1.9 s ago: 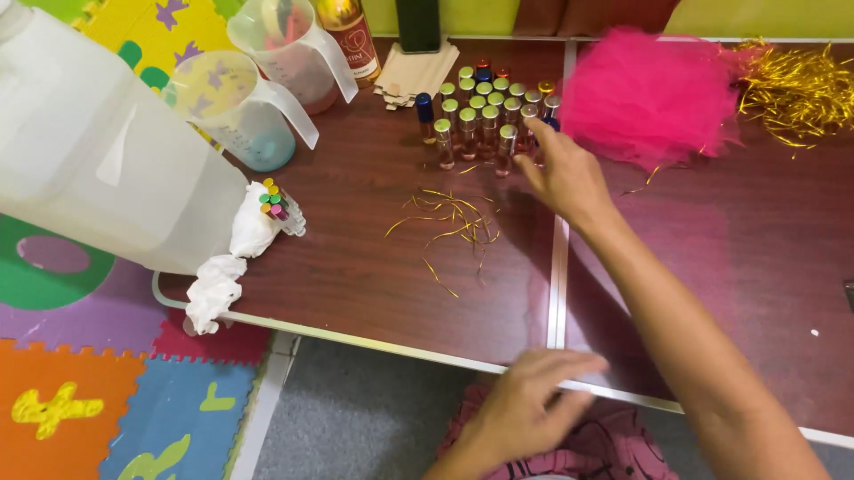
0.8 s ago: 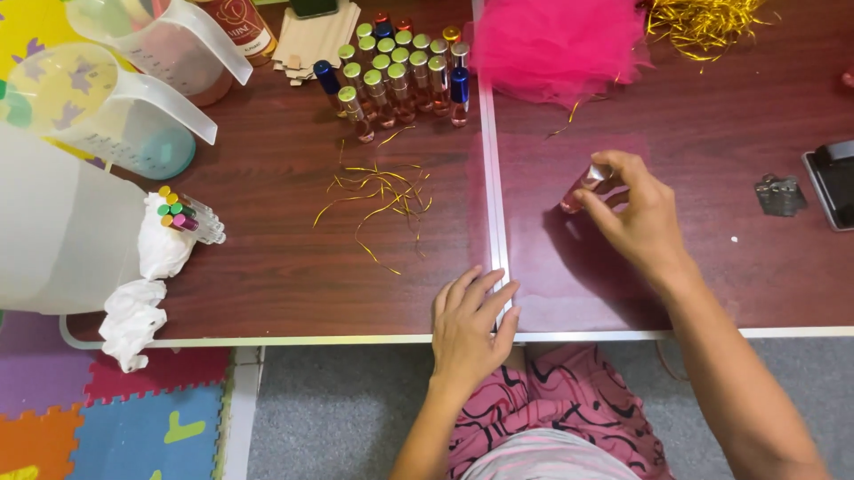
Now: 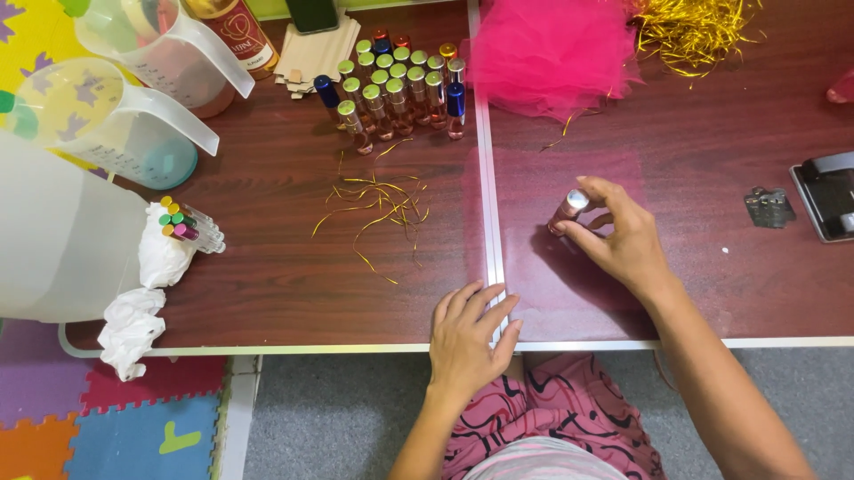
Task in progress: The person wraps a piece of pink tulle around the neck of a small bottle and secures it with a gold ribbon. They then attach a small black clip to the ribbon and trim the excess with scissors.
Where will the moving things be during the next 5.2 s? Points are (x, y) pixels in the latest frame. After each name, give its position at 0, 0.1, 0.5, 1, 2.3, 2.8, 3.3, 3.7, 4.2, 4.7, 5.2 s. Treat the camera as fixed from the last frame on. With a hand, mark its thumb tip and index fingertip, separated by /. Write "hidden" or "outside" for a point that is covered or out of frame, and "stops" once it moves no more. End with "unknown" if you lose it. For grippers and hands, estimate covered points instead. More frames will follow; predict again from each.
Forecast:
sheet of pink tulle: (560, 243) (560, 243) (560, 243) (560, 243) (560, 243) (570, 237) (574, 223) (572, 202) (579, 197) (575, 198) (567, 192)
left hand: (518, 321)/(516, 299) (517, 322)/(516, 300) (497, 305)/(500, 287) (580, 240)/(562, 182) (478, 175)/(469, 167) (504, 156)/(505, 160) (577, 176)/(580, 171) (585, 191)/(586, 146) (564, 182)/(578, 122) (563, 187)/(575, 127) (576, 208)/(574, 188)
right hand: (562, 223)/(583, 177) (572, 223)/(593, 174) (630, 269)/(640, 250) (584, 248)/(604, 212) (654, 298)/(672, 282) (655, 271)/(679, 249) (601, 188)/(605, 176) (634, 153)/(600, 143) (596, 162)/(598, 131) (578, 177)/(588, 174) (582, 175)/(592, 174)

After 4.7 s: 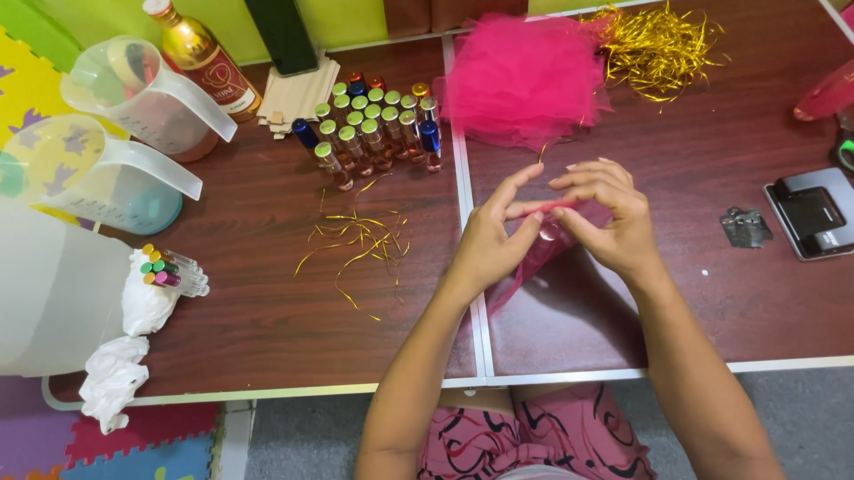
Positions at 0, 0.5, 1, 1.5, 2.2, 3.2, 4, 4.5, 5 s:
sheet of pink tulle: (547, 232) (542, 224) (548, 221) (549, 226) (550, 228) (551, 241) (531, 248) (537, 235) (547, 234)
left hand: (536, 221)/(543, 164) (552, 239)/(549, 219) (555, 238)/(552, 222) (555, 233)/(556, 218) (544, 222)/(548, 213) (545, 225)/(550, 216) (479, 295)/(457, 267) (519, 232)/(520, 225) (541, 232)/(544, 223)
right hand: (551, 209)/(559, 206) (556, 206)/(565, 206) (562, 204)/(570, 205) (563, 204)/(571, 201) (548, 235)/(558, 201) (546, 234)/(552, 226) (544, 235)/(551, 232) (542, 234)/(547, 230) (540, 231)/(546, 224)

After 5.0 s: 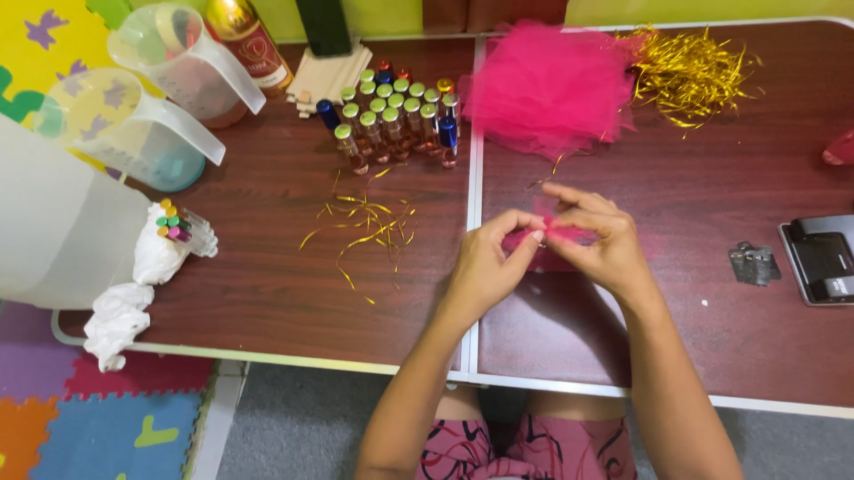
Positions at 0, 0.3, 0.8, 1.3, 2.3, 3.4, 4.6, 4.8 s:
sheet of pink tulle: (547, 237) (548, 239) (534, 238) (546, 233) (544, 224) (569, 234) (559, 237) (560, 233)
left hand: (541, 235)/(546, 227) (537, 233)/(545, 227) (520, 267)/(506, 220) (538, 239)/(539, 210) (545, 228)/(546, 201) (551, 230)/(551, 218) (559, 230)/(558, 218) (557, 226)/(555, 213)
right hand: (542, 235)/(549, 228) (542, 233)/(549, 231) (540, 231)/(548, 226) (541, 229)/(549, 223) (547, 215)/(561, 190) (604, 251)/(604, 218) (572, 228)/(565, 213) (579, 254)/(577, 203)

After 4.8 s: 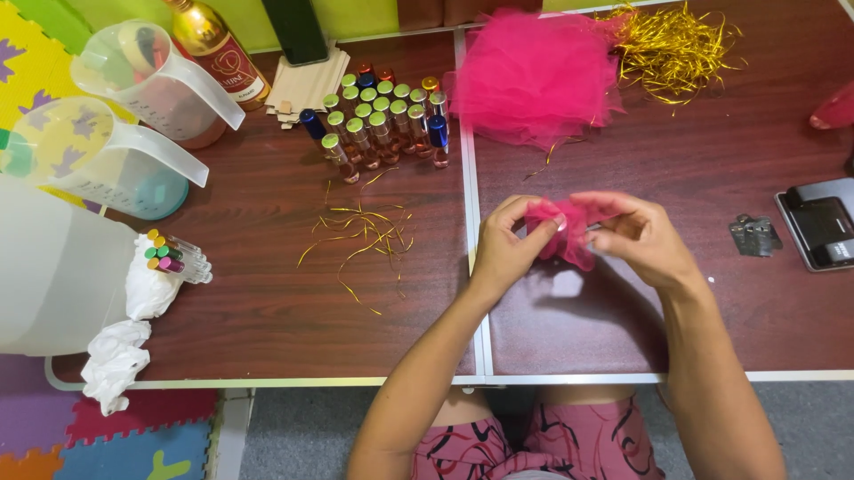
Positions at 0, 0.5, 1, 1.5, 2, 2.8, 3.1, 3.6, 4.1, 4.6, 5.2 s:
sheet of pink tulle: (563, 229) (563, 227) (553, 223) (556, 223) (557, 224) (556, 223) (555, 222) (549, 229) stops
left hand: (559, 223)/(556, 210) (561, 222)/(559, 210) (552, 226)/(556, 218) (548, 223)/(560, 215) (548, 224)/(558, 202) (550, 218)/(555, 198) (549, 216)/(552, 198) (531, 226)/(543, 192) (548, 228)/(550, 203) (533, 221)/(534, 209) (532, 229)/(521, 216)
right hand: (585, 249)/(577, 197) (575, 239)/(582, 218) (561, 240)/(564, 211) (563, 227)/(570, 203) (557, 224)/(567, 187) (554, 226)/(555, 196) (549, 230)/(555, 197) (553, 215)/(554, 204) (548, 216)/(548, 207) stops

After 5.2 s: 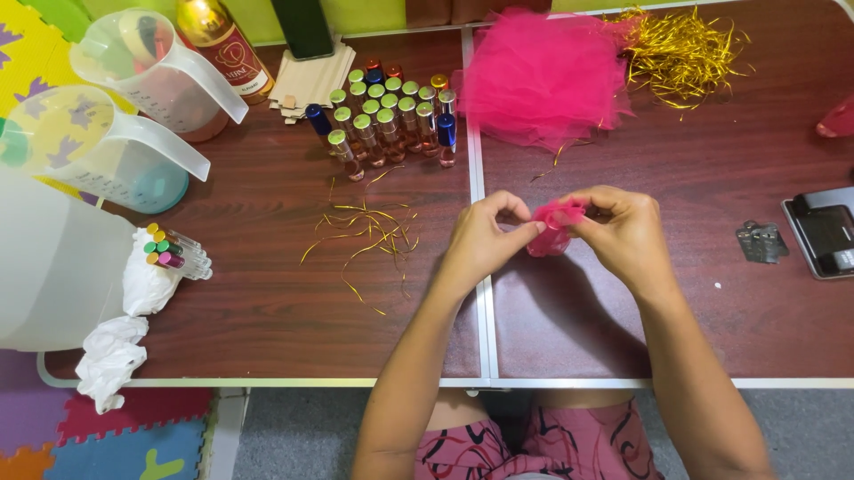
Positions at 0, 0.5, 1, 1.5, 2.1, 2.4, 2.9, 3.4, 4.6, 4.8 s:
left hand: (540, 229)/(529, 216) (556, 230)/(553, 201) (552, 228)/(556, 201) (551, 226)/(556, 221) (540, 218)/(548, 205) (540, 219)/(548, 204) (540, 218)/(543, 209) (536, 221)/(541, 196) (530, 223)/(541, 193) (531, 224)/(544, 206)

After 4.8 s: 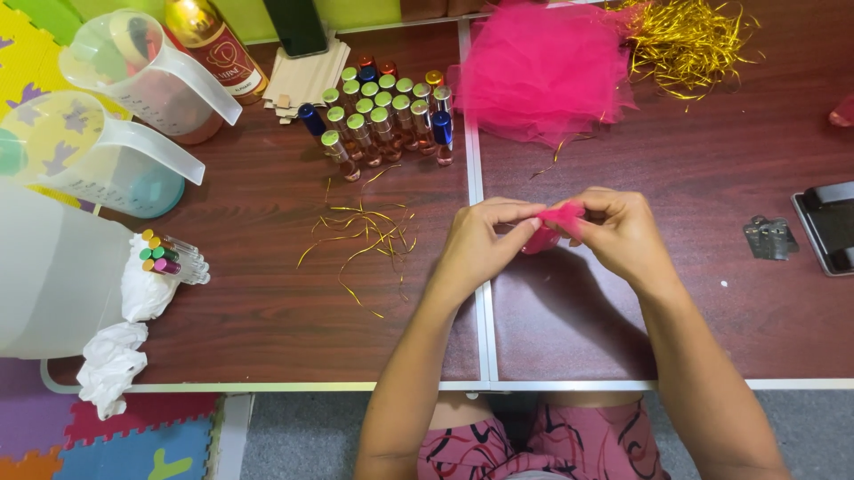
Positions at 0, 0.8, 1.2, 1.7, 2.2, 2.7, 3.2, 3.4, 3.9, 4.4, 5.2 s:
sheet of pink tulle: (555, 224) (557, 231) (554, 230) (561, 225) (558, 232) (571, 210) (579, 212) (566, 218) (546, 191) (539, 196) (541, 202)
thin gold ribbon strand: (342, 269) (342, 269) (342, 269) (342, 269) (342, 269) (342, 269) (342, 269) (342, 269) (342, 269) (343, 264) (547, 138)
left hand: (531, 224)/(544, 205) (547, 234)/(549, 220) (550, 230)/(554, 200) (559, 229)/(564, 205) (567, 244)/(573, 203) (563, 237)/(568, 223) (566, 236)/(567, 239) (559, 228)/(567, 229) (549, 209)/(550, 195) (541, 204)/(538, 207) (545, 207)/(541, 201)
right hand: (558, 222)/(552, 216) (558, 230)/(549, 221) (559, 228)/(546, 216) (557, 237)/(557, 214) (560, 223)/(556, 211) (557, 224)/(556, 208) (558, 232)/(558, 221) (556, 224)/(556, 209) (430, 221)/(424, 214) (354, 252)/(348, 250) (563, 105)/(570, 104)

